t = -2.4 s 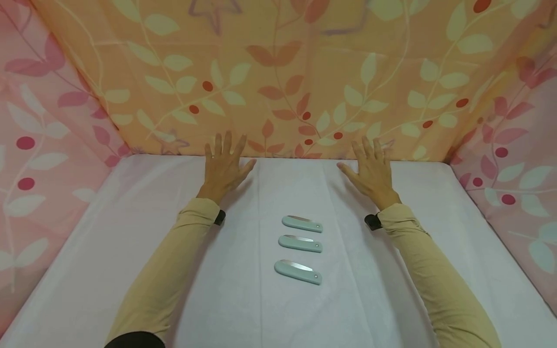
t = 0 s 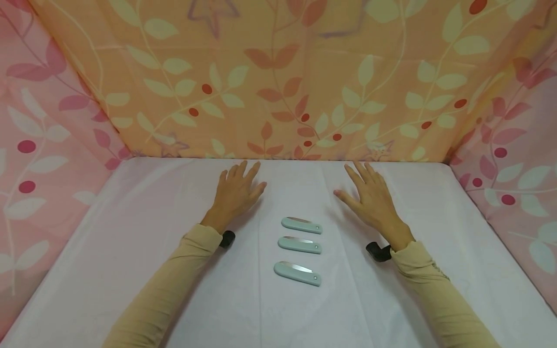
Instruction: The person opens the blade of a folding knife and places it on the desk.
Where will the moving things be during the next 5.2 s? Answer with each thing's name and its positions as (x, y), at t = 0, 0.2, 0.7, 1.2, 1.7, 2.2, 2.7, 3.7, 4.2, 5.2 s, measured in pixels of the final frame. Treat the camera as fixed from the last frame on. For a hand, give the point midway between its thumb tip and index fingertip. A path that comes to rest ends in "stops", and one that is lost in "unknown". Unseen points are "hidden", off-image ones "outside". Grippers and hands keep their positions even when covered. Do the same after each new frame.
mint green folding knife: (301, 225) (301, 225) (301, 225) (301, 225) (301, 225) (301, 225) (301, 225) (302, 224) (305, 218) (305, 214)
left hand: (260, 174) (261, 176) (266, 183) (273, 190) (279, 200) (284, 210) (285, 222) (287, 221) (290, 216) (294, 213)
right hand: (340, 180) (339, 182) (337, 188) (333, 193) (327, 202) (320, 212) (315, 226) (314, 227) (317, 224) (317, 222)

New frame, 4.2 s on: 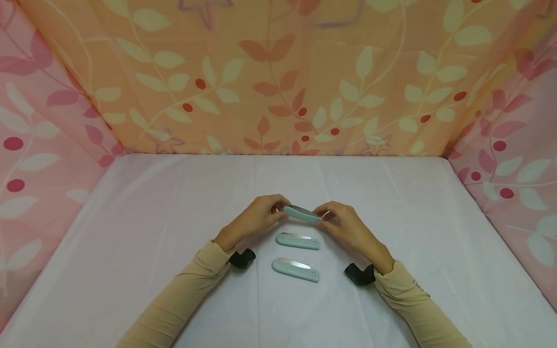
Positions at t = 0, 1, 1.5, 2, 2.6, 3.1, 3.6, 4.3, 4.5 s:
mint green folding knife: (303, 215) (303, 210) (308, 217) (311, 225) (313, 225) (313, 224) (312, 226) (313, 233) (313, 232)
left hand: (288, 213) (292, 210) (300, 217) (303, 223) (302, 224) (299, 223) (299, 224) (303, 230) (302, 229)

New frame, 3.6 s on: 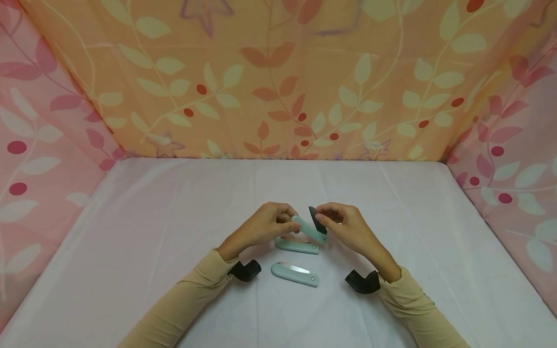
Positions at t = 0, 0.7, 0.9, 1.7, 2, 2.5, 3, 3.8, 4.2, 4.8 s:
mint green folding knife: (312, 230) (312, 237) (312, 236) (308, 228) (309, 224) (306, 212) (307, 201) (303, 204) (302, 205) (296, 198)
left hand: (299, 228) (302, 234) (301, 233) (294, 222) (292, 217) (287, 207) (282, 197) (279, 203) (275, 204) (268, 197)
right hand: (315, 215) (311, 222) (312, 221) (326, 211) (331, 208) (337, 205) (338, 207) (336, 206) (335, 204) (328, 195)

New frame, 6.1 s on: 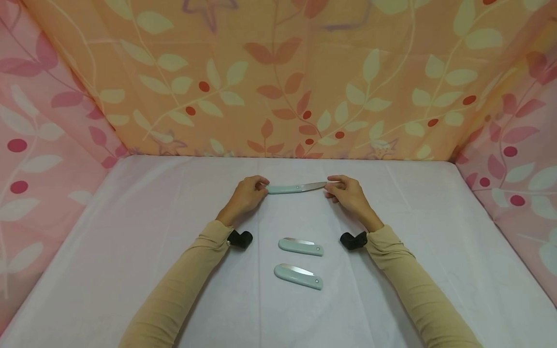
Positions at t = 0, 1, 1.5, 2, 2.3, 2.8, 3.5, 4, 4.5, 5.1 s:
mint green folding knife: (300, 246) (300, 246) (300, 246) (300, 246) (300, 246) (301, 247) (301, 247) (303, 240) (306, 229) (308, 233)
left hand: (266, 188) (271, 199) (275, 211) (280, 226) (281, 233) (284, 244) (283, 248) (287, 240) (291, 226) (294, 234)
right hand: (326, 182) (328, 193) (326, 210) (323, 227) (321, 235) (315, 248) (315, 251) (317, 244) (320, 237) (319, 238)

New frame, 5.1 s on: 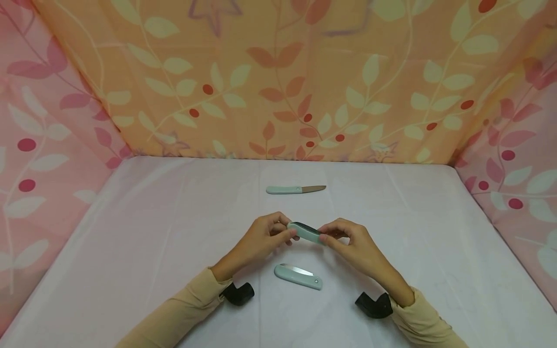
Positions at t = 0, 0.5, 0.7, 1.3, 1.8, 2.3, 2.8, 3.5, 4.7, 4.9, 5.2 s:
mint green folding knife: (307, 233) (312, 244) (313, 247) (315, 246) (314, 247) (315, 255) (315, 249) (314, 247) (310, 224) (310, 221) (309, 219)
left hand: (294, 234) (301, 246) (303, 248) (302, 247) (303, 248) (308, 253) (304, 251) (298, 242) (286, 221) stops
right hand: (318, 237) (313, 243) (314, 245) (318, 239) (314, 240) (311, 246) (317, 240) (328, 228) (341, 225) stops

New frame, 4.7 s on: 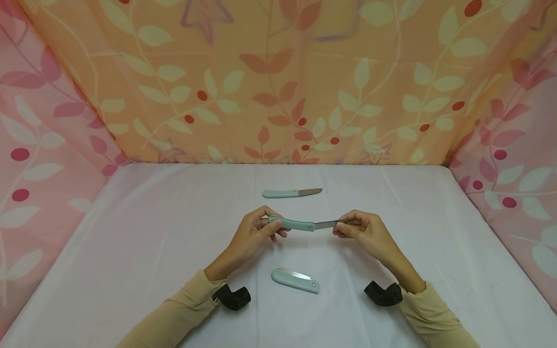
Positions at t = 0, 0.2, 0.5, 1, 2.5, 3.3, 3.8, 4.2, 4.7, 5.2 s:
mint green folding knife: (305, 226) (305, 224) (305, 222) (303, 224) (297, 209) stops
left hand: (281, 224) (280, 222) (279, 220) (277, 225) (270, 209) (270, 208) (272, 217) (273, 231) (275, 252) (276, 267)
right hand: (337, 227) (336, 229) (334, 229) (333, 226) (322, 203) (323, 202) (326, 212) (326, 230) (326, 255) (316, 274)

